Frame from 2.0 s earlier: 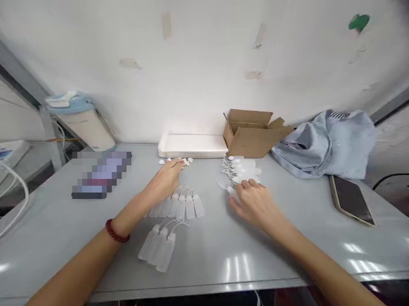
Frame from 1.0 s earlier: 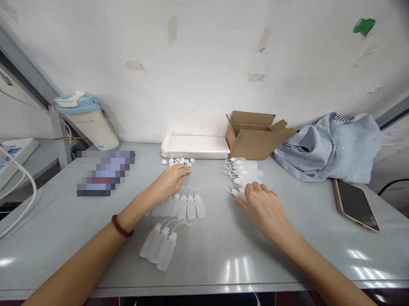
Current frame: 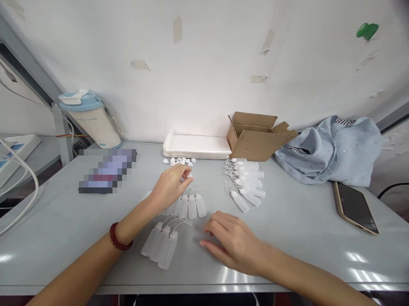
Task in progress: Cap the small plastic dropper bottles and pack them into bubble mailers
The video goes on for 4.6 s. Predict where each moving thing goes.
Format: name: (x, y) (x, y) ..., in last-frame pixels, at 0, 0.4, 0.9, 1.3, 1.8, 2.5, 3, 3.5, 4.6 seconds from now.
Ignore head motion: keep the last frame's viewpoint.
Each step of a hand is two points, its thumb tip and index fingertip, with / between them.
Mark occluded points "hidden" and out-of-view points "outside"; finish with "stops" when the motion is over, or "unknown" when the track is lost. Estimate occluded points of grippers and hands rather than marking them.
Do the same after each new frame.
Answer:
translucent dropper bottle: (168, 250) (169, 251) (195, 251) (214, 222) (223, 211) (223, 197) (218, 201) stops
small white nozzle cap: (190, 175) (195, 181) (197, 183) (199, 186) (200, 189) (206, 197) (210, 198) stops
left hand: (192, 177)/(192, 174) (197, 183)/(197, 181) (199, 186)/(199, 183) (200, 188)/(201, 186) (199, 192)/(203, 189) (209, 197)/(209, 198) (211, 195)/(211, 202) (209, 203)/(213, 203) (212, 198)/(207, 216)
right hand: (204, 242)/(207, 238) (175, 269)/(172, 254) (185, 276)/(197, 267) (206, 230)/(218, 238) (219, 215)/(225, 208) (222, 196)/(222, 202) (216, 199)/(213, 208) (217, 195)/(225, 214) (218, 197)/(215, 203)

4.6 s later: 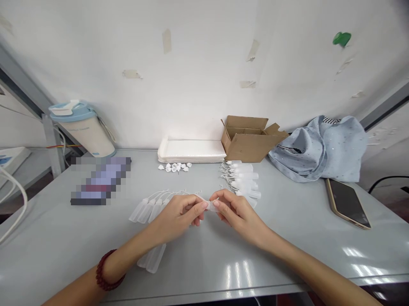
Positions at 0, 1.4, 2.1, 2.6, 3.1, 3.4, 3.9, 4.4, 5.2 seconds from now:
translucent dropper bottle: (213, 207) (215, 207) (216, 209) (215, 207) (220, 211) (217, 210) (218, 209) (225, 205) (223, 210)
small white nozzle cap: (207, 206) (208, 206) (207, 207) (206, 206) (211, 211) (209, 209) (209, 207) (220, 199) (221, 200)
left hand: (207, 203)/(203, 221) (208, 203)/(204, 221) (207, 209)/(208, 219) (207, 208)/(208, 216) (205, 216)/(212, 218) (207, 206)/(204, 219) (207, 209)/(205, 214) (161, 174)/(167, 170) (192, 193)/(186, 189)
right hand: (213, 201)/(211, 207) (214, 199)/(215, 205) (214, 200)/(214, 208) (212, 204)/(213, 207) (213, 199)/(225, 211) (212, 198)/(218, 213) (213, 197)/(220, 208) (225, 202)/(226, 205) (181, 259)/(183, 246)

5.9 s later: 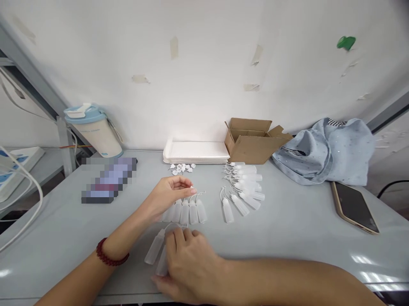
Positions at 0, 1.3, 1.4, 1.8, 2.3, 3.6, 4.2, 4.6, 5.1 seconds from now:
translucent dropper bottle: (163, 259) (220, 207) (219, 206) (220, 208) (225, 209) (227, 216) (224, 205) (222, 206) (223, 209)
small white nozzle cap: (192, 189) (209, 199) (210, 200) (211, 205) (215, 208) (215, 213) (211, 205) (210, 207) (210, 211)
left hand: (198, 190)/(192, 187) (211, 200)/(210, 199) (211, 202)/(210, 201) (213, 206)/(212, 207) (215, 207)/(218, 210) (214, 209)/(209, 226) (211, 206)/(209, 216) (212, 209)/(212, 211) (213, 211)/(200, 228)
right hand: (151, 283)/(170, 253) (218, 207)/(217, 201) (219, 207)/(219, 203) (218, 209)/(217, 207) (222, 202)/(220, 205) (220, 205)/(219, 208) (224, 200)/(230, 219) (221, 201)/(225, 219) (220, 203)/(233, 221)

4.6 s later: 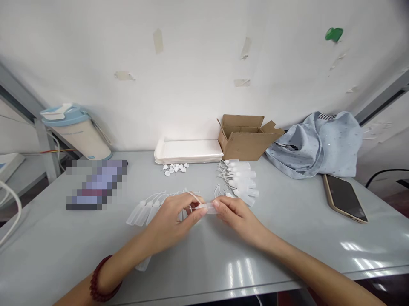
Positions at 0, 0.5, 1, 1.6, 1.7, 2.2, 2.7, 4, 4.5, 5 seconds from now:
translucent dropper bottle: (211, 208) (212, 212) (210, 211) (211, 214) (211, 214) (228, 187) (238, 186) hidden hidden hidden
translucent dropper bottle: (195, 214) (195, 214) (195, 214) (195, 214) (195, 214) (195, 214) (195, 214) (208, 204) (211, 202) (209, 209)
small white nozzle cap: (203, 207) (203, 212) (203, 211) (204, 213) (204, 213) (220, 184) (232, 184) hidden hidden hidden
small white nozzle cap: hidden hidden hidden hidden hidden hidden hidden (187, 187) (194, 199) (199, 204)
left hand: (204, 210)/(205, 211) (205, 212)/(193, 230) (206, 214)/(196, 228) (206, 215)/(188, 232) (207, 216)/(193, 232) (171, 178)/(173, 174) (165, 180)/(172, 176) (188, 190)/(191, 186) (199, 200)/(197, 197) (201, 204)/(202, 208)
right hand: (213, 201)/(219, 219) (212, 203)/(226, 220) (212, 205)/(211, 215) (212, 208)/(210, 222) (212, 207)/(211, 222) (226, 188)/(226, 184) (236, 189)/(240, 193) (210, 210)/(209, 212) (213, 204)/(210, 194) (212, 211)/(201, 205)

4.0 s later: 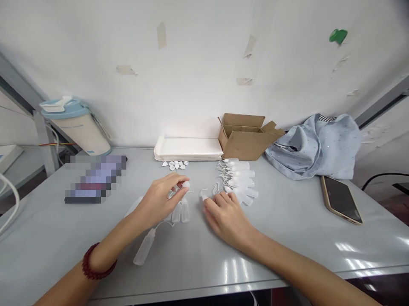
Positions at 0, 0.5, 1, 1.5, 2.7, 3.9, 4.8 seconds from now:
translucent dropper bottle: (206, 201) (210, 199) (208, 205) (209, 208) (208, 210) (211, 212) (208, 205)
small white nozzle cap: (186, 184) (193, 196) (198, 200) (199, 200) (200, 204) stops
left hand: (188, 187)/(190, 183) (198, 197)/(196, 194) (200, 201)/(201, 205) (199, 201)/(205, 203) (197, 203)/(204, 206) (201, 206)/(199, 211) (202, 200)/(200, 211)
right hand: (208, 208)/(208, 209) (212, 201)/(209, 192) (210, 208)/(200, 202) (210, 204)/(202, 203) (210, 204)/(210, 200) (211, 202)/(210, 201) (210, 202)/(205, 207)

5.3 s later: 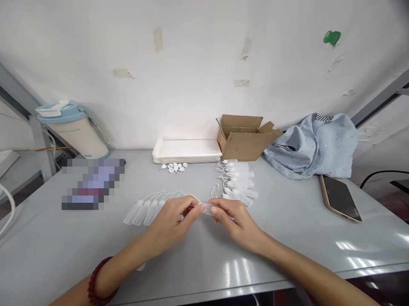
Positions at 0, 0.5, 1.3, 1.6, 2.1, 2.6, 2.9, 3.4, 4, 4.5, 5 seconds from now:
translucent dropper bottle: (208, 209) (210, 211) (209, 213) (211, 216) (216, 202) (235, 186) hidden hidden hidden hidden hidden
translucent dropper bottle: (185, 221) (185, 221) (185, 221) (185, 221) (185, 221) (185, 221) (185, 221) (185, 213) (200, 215) (207, 204) (211, 198)
small white nozzle cap: (203, 207) (204, 210) (203, 212) (205, 215) (208, 201) (230, 183) hidden hidden hidden hidden hidden
small white nozzle cap: hidden hidden hidden hidden hidden hidden hidden hidden (175, 183) (173, 183) (194, 203)
left hand: (204, 205)/(200, 220) (203, 209)/(199, 221) (206, 211)/(192, 231) (206, 218)/(198, 229) (199, 205)/(199, 207) (166, 179)/(173, 175) (167, 178)/(174, 172) (167, 178)/(176, 173) (173, 183)/(175, 181) (177, 184)/(178, 184) (195, 202)/(203, 205)
right hand: (211, 206)/(209, 219) (210, 204)/(218, 223) (211, 211)/(206, 219) (211, 206)/(226, 223) (216, 192)/(225, 211) (236, 187)/(236, 188) (214, 204)/(211, 200) (182, 245)/(181, 216) (195, 221)/(199, 218) (207, 206)/(207, 206) (212, 197)/(215, 195)

